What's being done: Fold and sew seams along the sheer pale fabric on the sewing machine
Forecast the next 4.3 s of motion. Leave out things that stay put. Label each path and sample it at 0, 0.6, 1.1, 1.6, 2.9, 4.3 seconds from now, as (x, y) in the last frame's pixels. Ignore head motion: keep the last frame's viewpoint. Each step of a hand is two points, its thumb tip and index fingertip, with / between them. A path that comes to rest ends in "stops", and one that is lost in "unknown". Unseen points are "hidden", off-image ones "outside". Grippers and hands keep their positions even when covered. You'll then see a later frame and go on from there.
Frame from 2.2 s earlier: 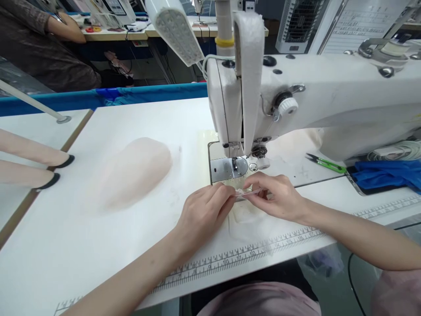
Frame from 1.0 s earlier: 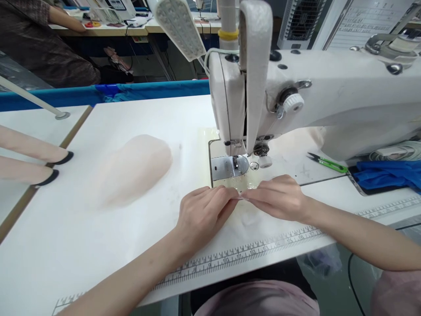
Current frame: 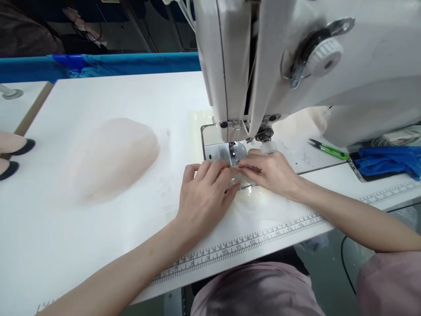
sheer pale pink fabric piece: (239, 178) (242, 171) (242, 169) (242, 169) (245, 168) (237, 166)
left hand: (234, 180)/(237, 174) (236, 183)/(245, 173) (234, 183)/(241, 166) (235, 180)/(241, 165) (237, 165)/(238, 165) (231, 177)/(242, 166)
right hand: (243, 167)/(239, 172) (245, 167)/(242, 161) (245, 163)/(243, 155) (244, 162)/(243, 154) (252, 162)/(252, 164) (250, 163)/(241, 168)

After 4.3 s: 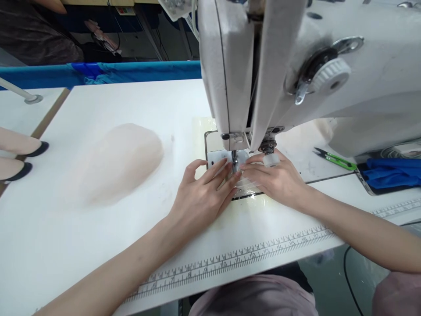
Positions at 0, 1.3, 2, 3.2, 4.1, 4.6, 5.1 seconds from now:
sheer pale pink fabric piece: (239, 175) (240, 172) (244, 169) (238, 169) (237, 167) stops
left hand: (233, 185)/(244, 175) (235, 180)/(239, 169) (241, 190)/(244, 176) (239, 191)/(241, 172) (236, 190)/(241, 174) (231, 192)/(241, 181) (232, 179)/(238, 167)
right hand: (253, 172)/(244, 176) (255, 170)/(245, 168) (243, 179)/(245, 160) (258, 174)/(241, 170) (255, 172)/(240, 170) (253, 179)/(240, 181) (247, 169)/(242, 172)

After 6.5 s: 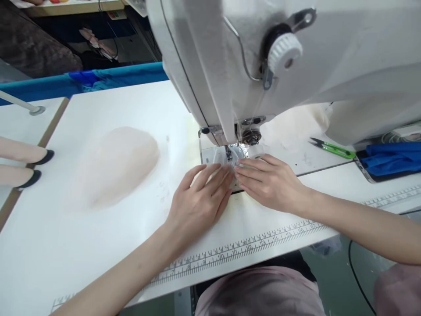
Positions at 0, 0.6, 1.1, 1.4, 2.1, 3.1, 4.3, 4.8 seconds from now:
sheer pale pink fabric piece: (230, 160) (225, 160) (224, 159) (223, 161) (223, 160) (204, 165) (115, 163) (106, 168)
left hand: (229, 186)/(236, 174) (225, 189)/(235, 174) (225, 184)/(233, 170) (225, 192)/(234, 179) (224, 184)/(230, 172) (180, 167)/(189, 174) (105, 138)/(112, 135) (96, 146)/(111, 139)
right hand: (242, 178)/(236, 177) (241, 181)/(234, 178) (240, 177)/(234, 173) (249, 171)/(234, 170) (248, 165)/(233, 165) (241, 183)/(222, 165) (140, 139)/(140, 142) (169, 169)/(162, 160)

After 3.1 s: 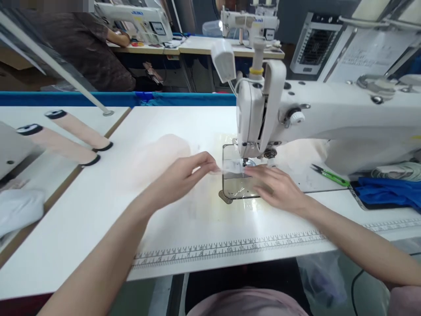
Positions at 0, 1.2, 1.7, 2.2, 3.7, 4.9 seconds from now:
sheer pale pink fabric piece: (232, 169) (160, 159) (159, 161) hidden hidden hidden
sheer pale pink fabric piece: hidden hidden hidden (296, 154) (269, 235) (242, 206)
left hand: (217, 166)/(218, 174) (159, 141)/(162, 139) (160, 144)/(168, 142) (235, 214)/(245, 210) (278, 242)/(261, 228) (223, 187)/(236, 190)
right hand: (256, 188)/(244, 171) (183, 145)/(182, 147) (201, 169)/(196, 162) (314, 165)/(298, 161) (257, 214)/(284, 217) (246, 203)/(252, 207)

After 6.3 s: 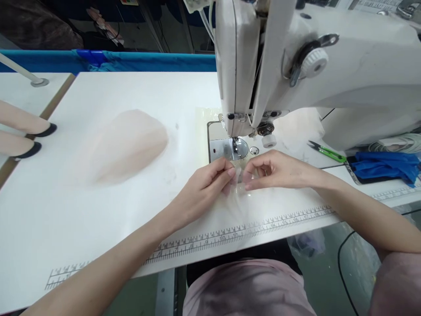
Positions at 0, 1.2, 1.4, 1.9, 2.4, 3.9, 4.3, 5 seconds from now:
left hand: (235, 167)/(231, 183) (233, 176)/(237, 176) (233, 175)/(236, 178) (234, 175)/(239, 174) (236, 174)/(238, 176) (239, 179)/(235, 173) (239, 180)/(237, 179) (232, 173)/(232, 176)
right hand: (245, 190)/(245, 186) (243, 176)/(242, 172) (244, 175)/(242, 170) (245, 176)/(242, 177) (244, 178)/(240, 170) (251, 177)/(243, 175) (250, 177)/(242, 173) (247, 174)/(244, 175)

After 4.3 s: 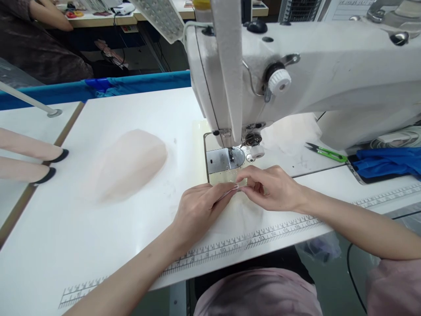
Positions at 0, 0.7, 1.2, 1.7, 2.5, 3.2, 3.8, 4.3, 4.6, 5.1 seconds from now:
sheer pale pink fabric piece: (239, 193) (238, 195) (238, 194) (238, 195) (236, 201) (240, 198) (235, 196) (233, 191) (226, 194) (232, 205)
left hand: (234, 191)/(233, 190) (228, 184)/(228, 186) (229, 176)/(231, 184) (229, 174)/(231, 183) (222, 191)/(232, 194) (244, 224)/(250, 229) (241, 221)/(246, 226) (230, 215)/(245, 217) (225, 193)/(224, 195) (233, 187)/(225, 197)
right hand: (246, 187)/(238, 183) (243, 183)/(240, 185) (238, 176)/(240, 179) (240, 174)/(241, 177) (238, 191)/(239, 182) (236, 181)/(230, 185) (234, 180)/(226, 177) (239, 186)/(228, 171) (236, 201)/(234, 176) (242, 197)/(244, 193)

